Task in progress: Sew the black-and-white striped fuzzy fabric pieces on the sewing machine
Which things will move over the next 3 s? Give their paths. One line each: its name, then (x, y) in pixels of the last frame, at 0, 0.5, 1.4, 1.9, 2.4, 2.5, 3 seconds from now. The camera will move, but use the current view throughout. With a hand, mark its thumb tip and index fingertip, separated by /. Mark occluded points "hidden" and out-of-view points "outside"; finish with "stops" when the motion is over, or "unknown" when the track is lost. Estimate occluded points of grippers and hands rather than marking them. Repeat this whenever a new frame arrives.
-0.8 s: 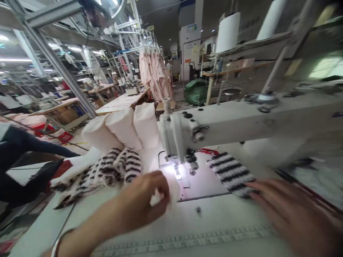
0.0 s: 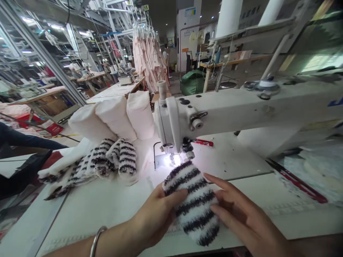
black-and-white striped fuzzy fabric piece: (192, 203) (168, 195) (169, 193) (167, 191) (171, 189) (172, 191) (167, 179)
left hand: (188, 188)/(192, 182) (164, 179)/(166, 179) (165, 170)/(164, 169) (163, 169)/(159, 173) (163, 175)/(170, 167) (163, 186)/(174, 174) (159, 179)/(171, 166)
right hand: (216, 199)/(206, 176) (181, 198)/(177, 191) (187, 203)/(175, 182) unknown

